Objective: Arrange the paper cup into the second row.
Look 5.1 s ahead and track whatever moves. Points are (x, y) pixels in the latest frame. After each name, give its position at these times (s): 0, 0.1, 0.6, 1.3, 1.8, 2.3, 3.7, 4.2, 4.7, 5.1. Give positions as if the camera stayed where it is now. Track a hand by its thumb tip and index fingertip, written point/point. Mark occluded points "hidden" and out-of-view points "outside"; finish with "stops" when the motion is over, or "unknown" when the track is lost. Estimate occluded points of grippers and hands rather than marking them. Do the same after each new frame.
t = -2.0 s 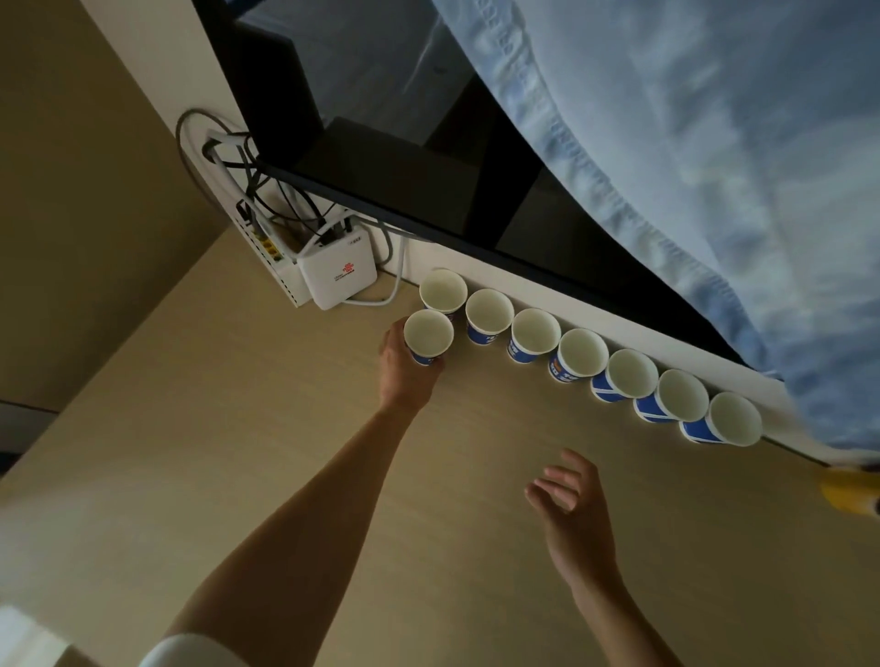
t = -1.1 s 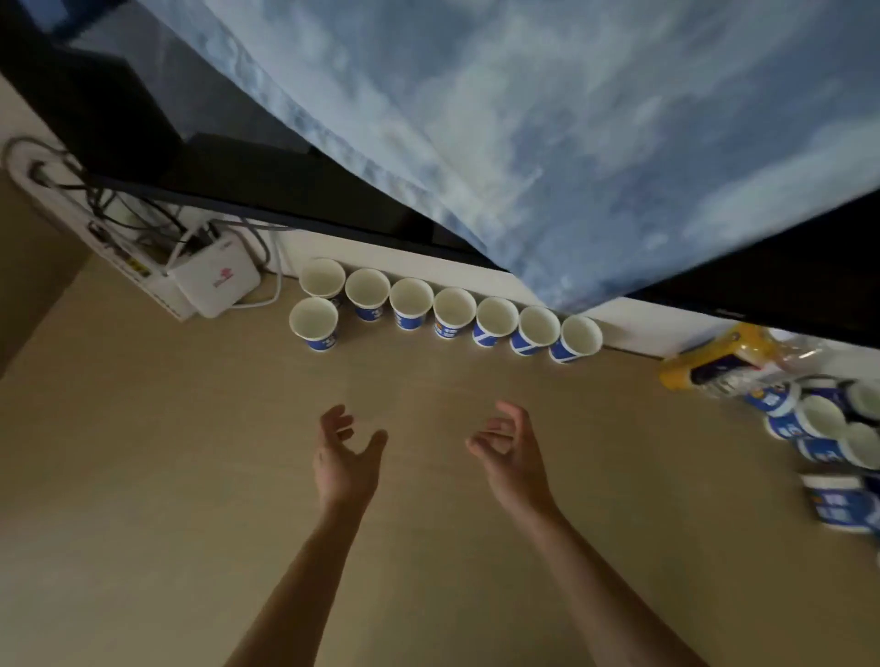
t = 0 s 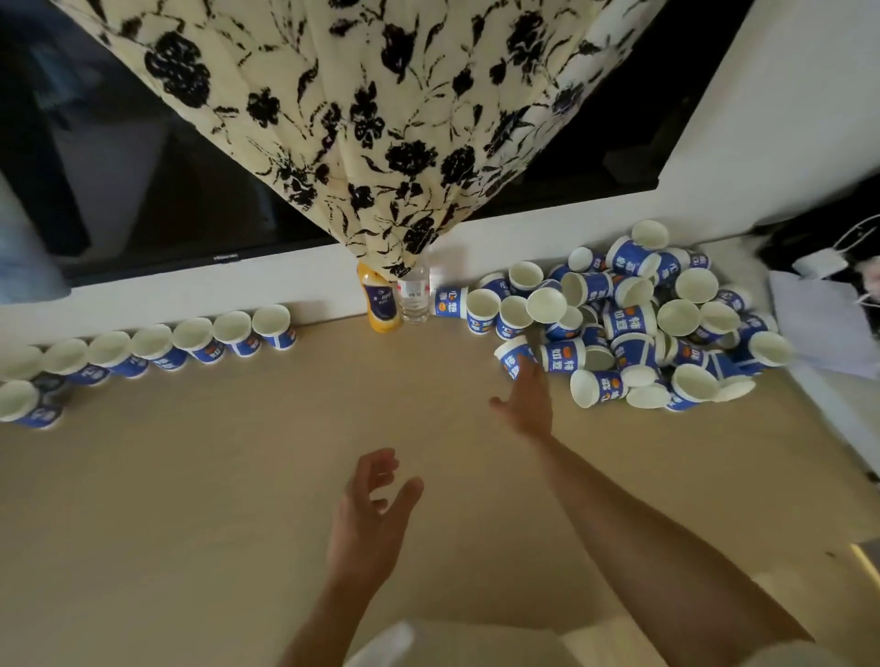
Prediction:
blue and white paper cup: (516, 358) (516, 358) (497, 365) (484, 412) (491, 431) (478, 448) outside outside outside outside
blue and white paper cup: (597, 388) (597, 388) (597, 388) (597, 388) (592, 383) (572, 420) (84, 432) (64, 403) (72, 397) (69, 395)
left hand: (417, 479)/(397, 456) (420, 491)/(403, 466) (425, 505)/(408, 479) (503, 427)/(471, 399) (511, 449)/(474, 416) (487, 466)/(465, 432) (27, 524)/outside (0, 521)/outside (1, 523)/outside (9, 536)/outside
right hand: (490, 401)/(520, 363) (497, 393)/(521, 350) (493, 381)/(517, 353) (480, 463)/(499, 404) (588, 421)/(591, 367) (578, 439)/(572, 405) (75, 450)/(95, 413) (61, 427)/(75, 392) (71, 420)/(89, 385) (71, 419)/(90, 386)

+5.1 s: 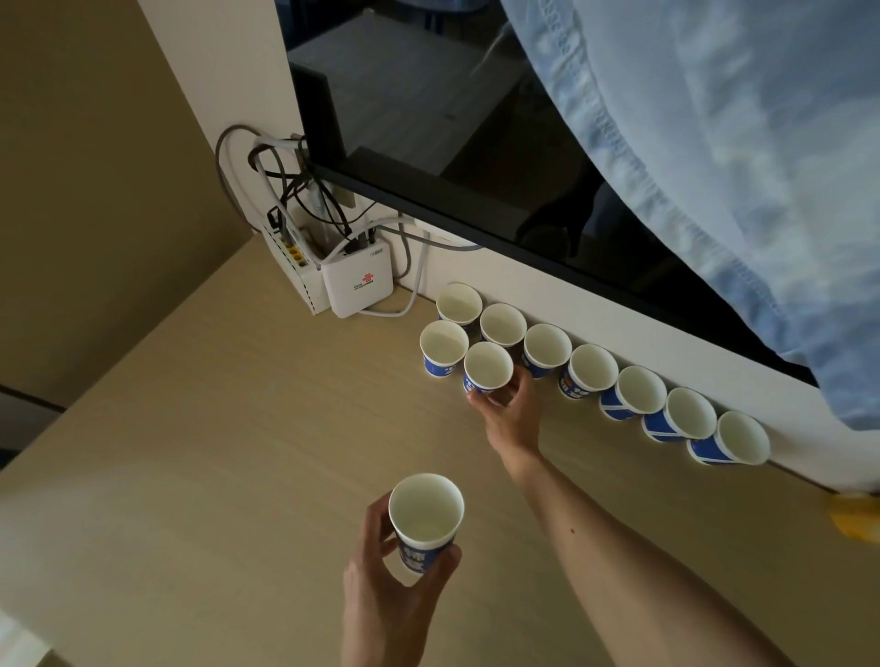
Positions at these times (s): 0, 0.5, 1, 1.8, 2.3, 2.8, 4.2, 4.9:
blue and white paper cup: (426, 520) (481, 480) (545, 433) (534, 393) stops
left hand: (459, 568)/(423, 501) (514, 513)/(467, 463) (523, 518)/(485, 442) (486, 542)/(466, 492) (540, 578)/(519, 522) outside outside outside
right hand: (471, 394)/(500, 368) (516, 491)/(497, 453) (533, 452)/(554, 418) (512, 413)/(551, 385) (566, 525)/(610, 491) outside outside outside

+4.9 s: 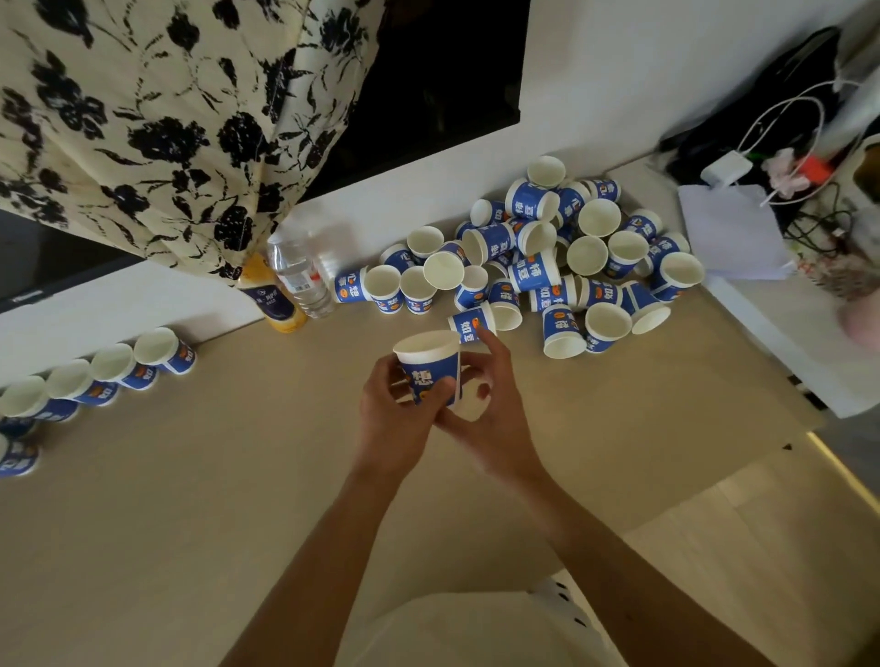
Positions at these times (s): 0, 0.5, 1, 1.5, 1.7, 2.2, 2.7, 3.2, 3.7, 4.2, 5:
blue and white paper cup: (430, 366) (424, 392) (365, 397) (143, 464) (11, 516) outside outside outside outside outside (77, 422)
blue and white paper cup: (605, 327) (607, 322) (586, 317) (343, 367) (223, 412) (28, 461) (20, 449) (39, 434) stops
left hand: (446, 383)/(417, 355) (440, 411)/(404, 381) (406, 413)/(365, 387) (225, 464)/(178, 447) (126, 506)/(63, 497) outside outside outside outside (13, 523)/outside outside
right hand: (423, 413)/(472, 333) (579, 334)/(644, 308) (561, 321)/(608, 303) (325, 388)/(357, 345) (213, 439)/(237, 390) (22, 486)/(51, 439) (20, 470)/(47, 428) (43, 457)/(74, 416) (8, 511)/(43, 482) (15, 492)/(42, 449) (75, 447)/(109, 406)

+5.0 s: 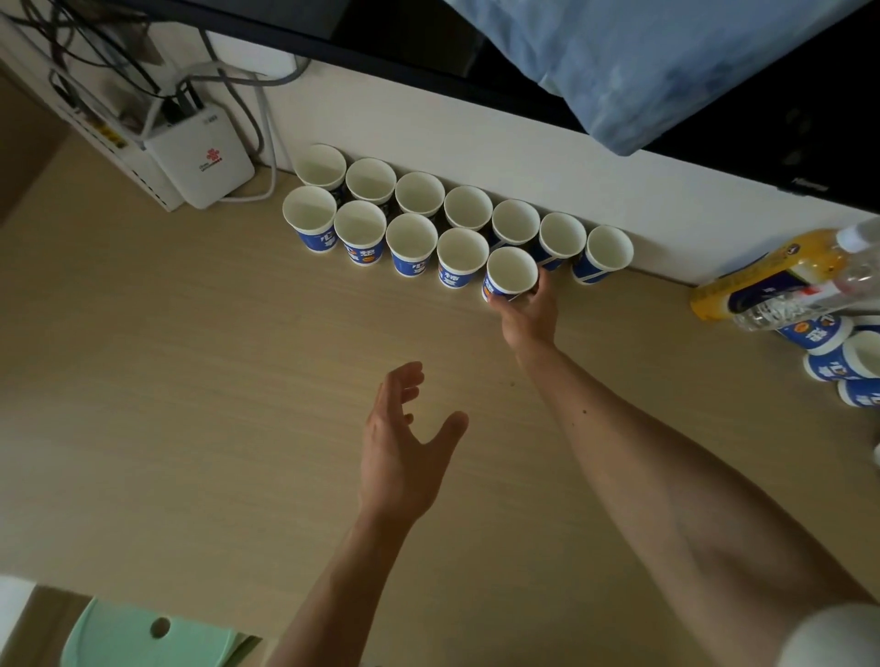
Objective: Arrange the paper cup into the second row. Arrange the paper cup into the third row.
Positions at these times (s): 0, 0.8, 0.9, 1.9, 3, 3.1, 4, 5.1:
blue and white paper cup: outside outside outside outside outside outside outside (773, 547)
blue and white paper cup: outside outside outside outside outside outside outside (861, 564)
left hand: (464, 414)/(422, 366) (525, 460)/(491, 407) (574, 468)/(542, 410) outside outside outside outside (855, 617)/(838, 559)
right hand: (483, 293)/(519, 270) (534, 375)/(574, 345) (571, 409)/(612, 379) outside outside outside outside (840, 587)/(861, 554)

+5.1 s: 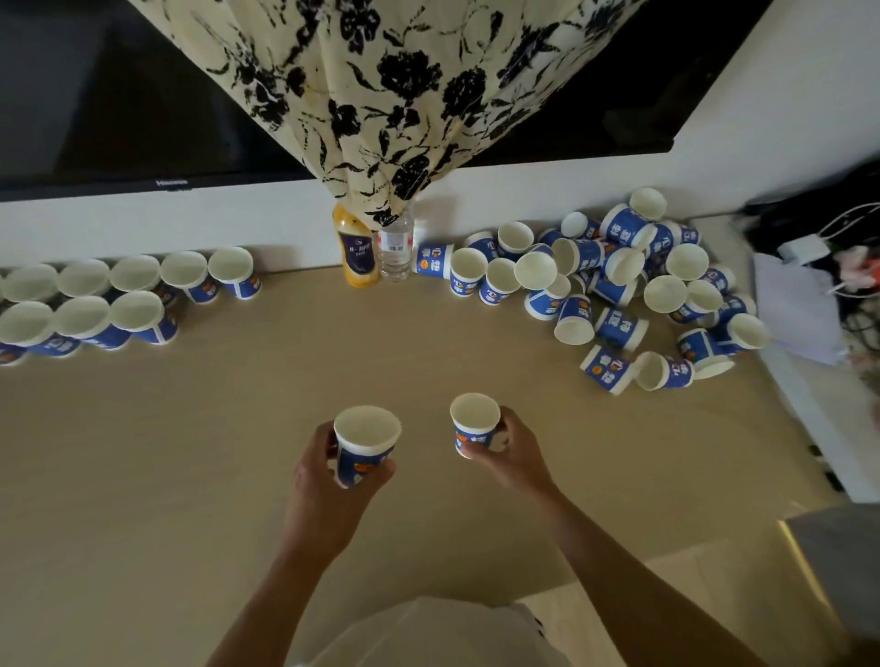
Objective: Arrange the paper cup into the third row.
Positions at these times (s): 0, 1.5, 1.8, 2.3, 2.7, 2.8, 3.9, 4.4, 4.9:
blue and white paper cup: (363, 443) (60, 470) (47, 469) (48, 478) (73, 450) (95, 430) (241, 309) stops
blue and white paper cup: (474, 422) (200, 321) (200, 314) stops
left hand: (387, 466)/(362, 430) (106, 489)/(58, 455) (96, 491)/(48, 456) (98, 499)/(53, 466) (117, 470)/(72, 435) (133, 453)/(87, 422) (144, 478)/(109, 441) (147, 473)/(113, 437) (198, 444)/(168, 399)
right hand: (462, 447)/(479, 415) (190, 345)/(221, 318) (191, 339)/(218, 312) (188, 334)/(211, 304) (188, 376)/(214, 355) (168, 409)/(185, 382) (228, 328)/(255, 304) (231, 328)/(255, 301) (317, 372)/(326, 320)

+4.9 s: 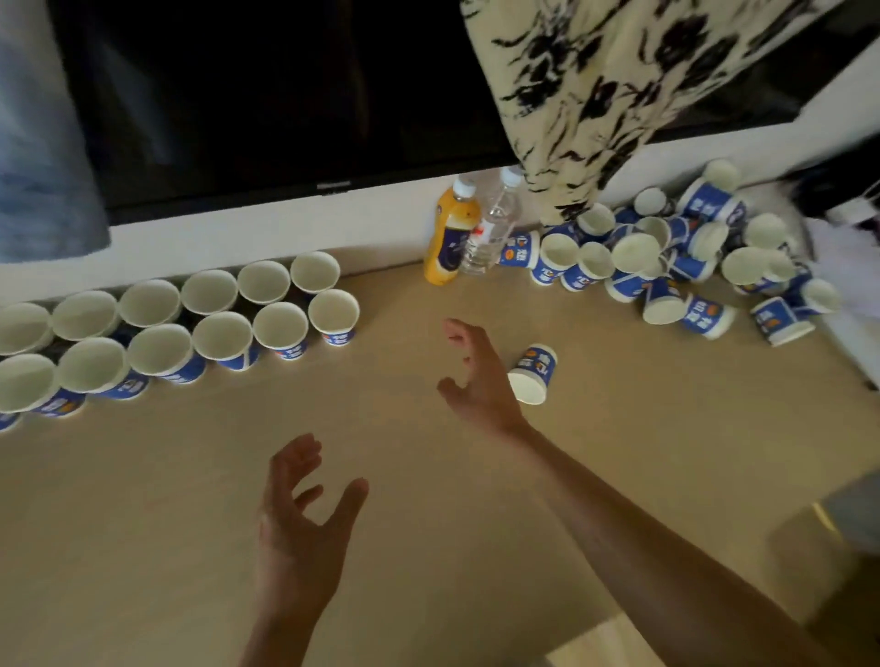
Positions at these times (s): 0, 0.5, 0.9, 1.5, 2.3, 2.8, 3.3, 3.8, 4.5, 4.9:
blue and white paper cup: (532, 374) (542, 390) (577, 381) (705, 439) (718, 383) (708, 399) (653, 526) outside outside outside
blue and white paper cup: (707, 316) (707, 316) (707, 316) (707, 316) (703, 312) (724, 323) (671, 394) (524, 517) (245, 513) (124, 515)
left hand: (364, 485)/(322, 439) (486, 491)/(455, 448) (571, 477)/(538, 436) (757, 481)/(705, 418) (761, 403)/(700, 370) (753, 417)/(693, 389) (710, 554)/(625, 516) outside outside outside
right hand: (447, 384)/(447, 327) (563, 398)/(526, 372) (580, 410)/(578, 362) (692, 470)/(709, 426) (700, 333)/(724, 291) (713, 343)/(737, 317) (668, 415)/(693, 375) (527, 553)/(528, 481) (227, 565)/(245, 482) (96, 560)/(132, 481)

